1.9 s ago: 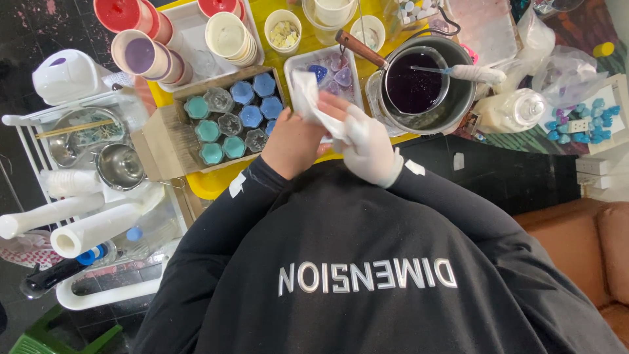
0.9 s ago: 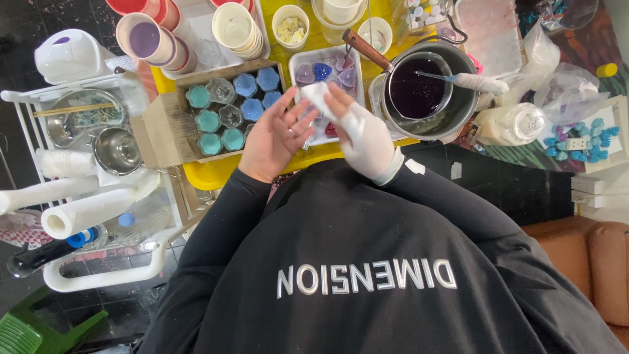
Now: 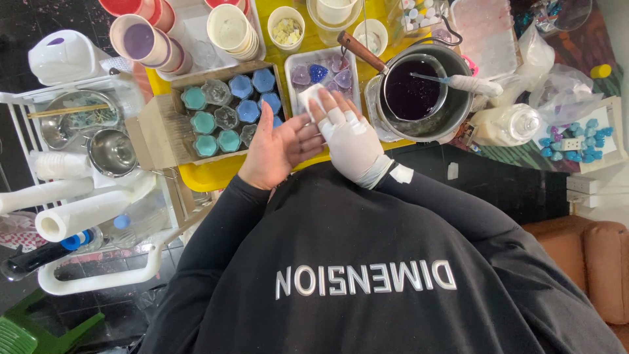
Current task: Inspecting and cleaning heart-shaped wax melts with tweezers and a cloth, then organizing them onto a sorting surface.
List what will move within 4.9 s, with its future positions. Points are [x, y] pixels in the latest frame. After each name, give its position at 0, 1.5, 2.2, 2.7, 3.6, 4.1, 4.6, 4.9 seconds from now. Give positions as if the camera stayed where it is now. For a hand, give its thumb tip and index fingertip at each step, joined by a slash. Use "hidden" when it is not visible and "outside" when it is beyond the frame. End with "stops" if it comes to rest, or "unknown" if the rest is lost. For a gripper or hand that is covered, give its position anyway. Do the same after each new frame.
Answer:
white tissue: [312, 98] [310, 94] [321, 127] [313, 118] [329, 124] [361, 144] [373, 155] [377, 159]
small vial with white cap: hidden hidden hidden hidden [312, 132] [327, 121] [350, 135] [354, 137]
left hand: [263, 101]/[321, 109] [246, 107]/[283, 102] [296, 148]/[285, 139] [293, 145]/[287, 142] [288, 145]/[286, 137] [317, 120]/[319, 107] [338, 136]/[346, 125] [338, 138]/[354, 127]
right hand: [329, 135]/[313, 100] [332, 120]/[318, 93] [329, 126]/[325, 123] [323, 124]/[319, 122] [319, 134]/[318, 123] [336, 135]/[340, 124] [350, 140]/[354, 132] [357, 140]/[357, 132]

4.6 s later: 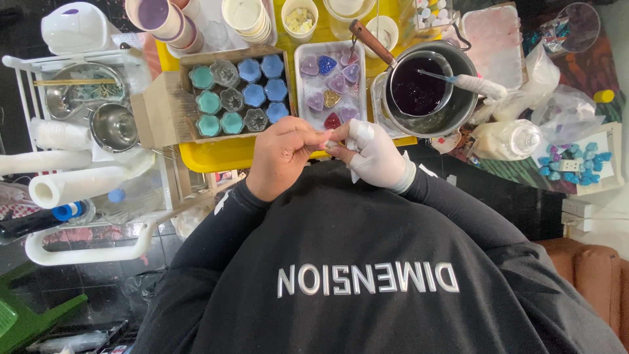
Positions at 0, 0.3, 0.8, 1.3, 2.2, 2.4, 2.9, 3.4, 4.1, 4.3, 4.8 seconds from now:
white tissue: [353, 162] [362, 161] [372, 154] [347, 166] [346, 171] [346, 170] [351, 168] [352, 150] [358, 150] [359, 149] [385, 86]
small vial with white cap: [330, 144] [334, 146] [332, 146] [327, 138] [315, 143] [318, 146] [322, 142] [305, 66] hidden hidden hidden
left hand: [319, 144]/[325, 133] [319, 147]/[333, 135] [328, 146]/[331, 135] [314, 139]/[317, 127] [301, 131]/[317, 109] [304, 133]/[319, 115] [308, 141]/[322, 130] [302, 76]/[301, 57] [300, 27]/[302, 27] [316, 26]/[312, 20] [321, 72]/[314, 45]
right hand: [330, 149]/[333, 141] [336, 149]/[336, 142] [337, 150]/[334, 142] [334, 150]/[329, 148] [326, 155]/[330, 153] [329, 157]/[326, 155] [332, 154]/[323, 153] [357, 162]/[345, 120] [365, 157]/[356, 140] [363, 156]/[356, 138] [367, 116]/[367, 103]

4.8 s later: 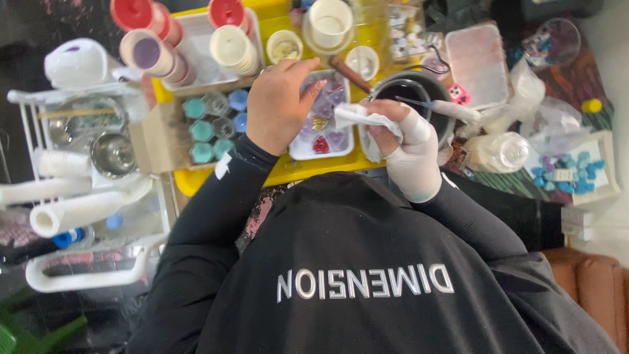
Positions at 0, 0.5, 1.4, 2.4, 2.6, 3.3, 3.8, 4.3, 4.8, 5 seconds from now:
white tissue: [364, 120] [285, 147] [335, 105] [247, 168] [243, 166] [244, 198] stops
white plastic tray: [322, 114] [322, 114] [322, 114] [322, 114] [322, 114] [322, 114] [317, 117] [309, 122] stops
lavender wax heart: [315, 122] [315, 122] [315, 122] [315, 122] [315, 122] [315, 122] [304, 131] [297, 136] stops
lavender wax heart: [336, 105] [336, 105] [336, 105] [336, 105] [336, 105] [336, 105] [320, 111] [311, 116] stops
lavender wax heart: [353, 96] [353, 96] [353, 96] [353, 96] [353, 96] [353, 96] [333, 100] [324, 104] stops
left hand: [324, 89]/[319, 64] [319, 138]/[321, 125] [324, 136]/[321, 121] [239, 163]/[224, 165] [234, 160]/[210, 161] [310, 163]/[308, 149] [308, 145]/[291, 145] [300, 149]/[287, 152] [299, 152]/[287, 151] [297, 152]/[294, 148]
right hand: [366, 134]/[366, 122] [316, 158]/[292, 145] [348, 141]/[341, 107] [336, 162]/[333, 153] [337, 158]/[335, 162] [351, 170]/[358, 173] [352, 165]/[354, 151] [341, 172]/[344, 155] [338, 166]/[332, 159] [333, 166]/[329, 163]

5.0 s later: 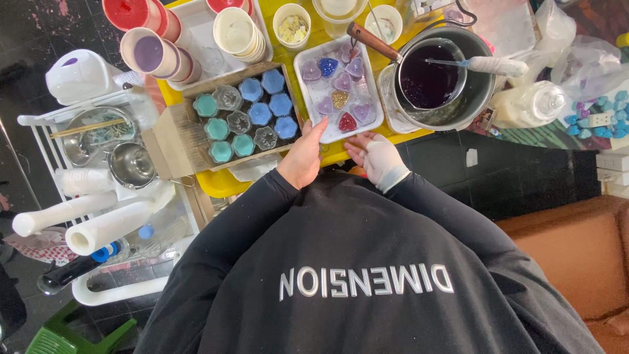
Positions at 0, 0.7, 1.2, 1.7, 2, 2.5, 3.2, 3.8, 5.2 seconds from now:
white plastic tray: [338, 89] [337, 92] [344, 101] [339, 112] [314, 119] [337, 138] [578, 124] [572, 39] outside
red glitter wax heart: [347, 122] [347, 126] [354, 134] [349, 148] [328, 162] [342, 197] [525, 187] [508, 91] [608, 100]
lavender wax heart: [363, 112] [363, 116] [370, 124] [367, 137] [347, 151] [375, 190] [591, 204] [547, 104] hidden
gold glitter wax heart: [340, 99] [338, 102] [346, 109] [342, 121] [319, 132] [341, 157] [572, 147] [557, 56] outside
lavender wax heart: [325, 106] [323, 109] [330, 115] [326, 128] [300, 141] [312, 164] [542, 139] [540, 37] outside
lavender wax heart: [342, 83] [341, 85] [348, 91] [343, 103] [322, 112] [351, 130] [608, 122] [591, 44] outside
lavender wax heart: [355, 68] [354, 71] [361, 78] [357, 88] [338, 93] [378, 109] outside [622, 49] outside
left hand: [323, 119]/[321, 115] [316, 124]/[314, 118] [327, 145]/[315, 114] [322, 165]/[307, 118] [298, 183]/[290, 136] [297, 219]/[293, 153] [517, 197]/[541, 123] [496, 60]/[548, 16] [620, 60]/outside
right hand: [362, 135]/[358, 132] [357, 135]/[351, 130] [363, 143]/[357, 135] [363, 158]/[353, 153] [353, 182]/[340, 172] [416, 197]/[406, 188] outside [606, 110]/[605, 110] outside

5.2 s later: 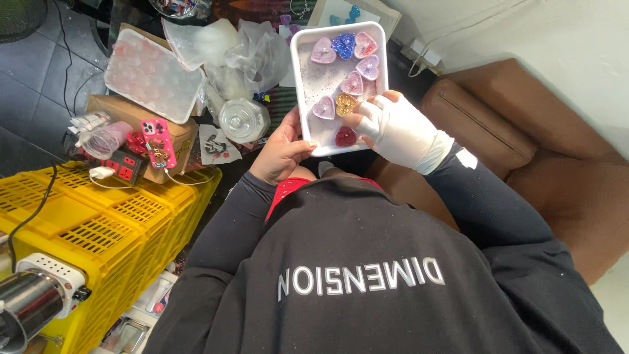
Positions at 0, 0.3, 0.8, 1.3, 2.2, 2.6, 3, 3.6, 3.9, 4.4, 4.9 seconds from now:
white plastic tray: [340, 88] [343, 91] [346, 99] [346, 98] [264, 42] [256, 26] [260, 49] [276, 54] [283, 51] [294, 59] [290, 54]
red glitter wax heart: [345, 137] [340, 135] [335, 142] [337, 139] [381, 74] hidden hidden hidden hidden hidden hidden
lavender wax heart: hidden [351, 130] hidden hidden hidden hidden hidden [316, 36] stops
gold glitter wax heart: [345, 104] [345, 106] [343, 112] [341, 108] [264, 56] [254, 39] [259, 60] [274, 66] [282, 63] [294, 70] [291, 66]
lavender wax heart: [323, 108] [324, 109] [323, 114] [321, 111] [250, 65] [244, 49] [248, 67] [262, 73] [269, 70] [279, 76] [276, 72]
lavender wax heart: [352, 85] [353, 86] [355, 97] [354, 94] [270, 41] [258, 29] [263, 53] [282, 56] [290, 53] [300, 54] [304, 51]
lavender wax heart: [368, 68] [369, 71] [371, 84] [372, 83] [279, 20] [266, 7] [271, 34] [291, 39] [300, 35] [313, 44] [312, 37]
left hand: [312, 144]/[307, 101] [313, 145]/[309, 102] [313, 147]/[311, 109] [314, 145]/[312, 107] [263, 100]/[249, 66] [256, 78]/[239, 50] [256, 92]/[244, 68] [268, 100]/[257, 74] [273, 98]/[263, 69] [279, 103]/[271, 72] [278, 100]/[270, 70]
right hand: [363, 140]/[346, 118] [360, 142]/[327, 132] [347, 152]/[322, 147] [347, 148]/[322, 143] [387, 87]/[371, 78] [331, 104]/[316, 94] [324, 94]/[312, 87] [348, 57]/[351, 48] [330, 55]/[315, 16] [308, 63]/[293, 40] [309, 60]/[301, 38]

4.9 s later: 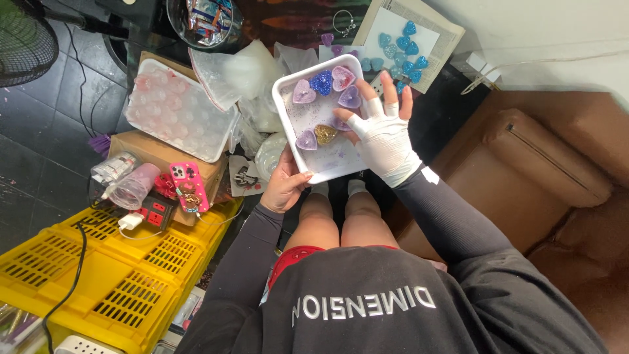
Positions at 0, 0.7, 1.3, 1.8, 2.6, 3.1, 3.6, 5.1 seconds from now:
white plastic tray: [322, 119] [329, 117] [337, 128] [283, 128] [277, 149] [308, 143] [330, 144] [255, 150]
gold glitter wax heart: [324, 134] [328, 158] [333, 166] [289, 168] [285, 186] [310, 180] [327, 189] hidden
lavender wax heart: [307, 141] [311, 142] [319, 150] [272, 158] [267, 176] [293, 170] [313, 175] [358, 156]
lavender wax heart: [342, 123] [346, 142] [356, 165] [371, 169] [346, 127] [337, 135] stops
lavender wax heart: [349, 97] [355, 124] [362, 143] hidden hidden [348, 133] stops
left hand: [309, 176]/[299, 135] [313, 175]/[303, 134] [319, 183]/[311, 143] [285, 187]/[267, 151] [279, 202]/[261, 170] [300, 198]/[286, 162] [318, 201]/[305, 163] [263, 207]/[242, 171]
right hand: [348, 134]/[340, 114] [357, 154]/[343, 125] [369, 162]/[349, 149] [375, 174]/[370, 158] [355, 131]/[346, 119] [386, 128]/[391, 118] [333, 200]/[313, 167] [361, 164]/[356, 150]

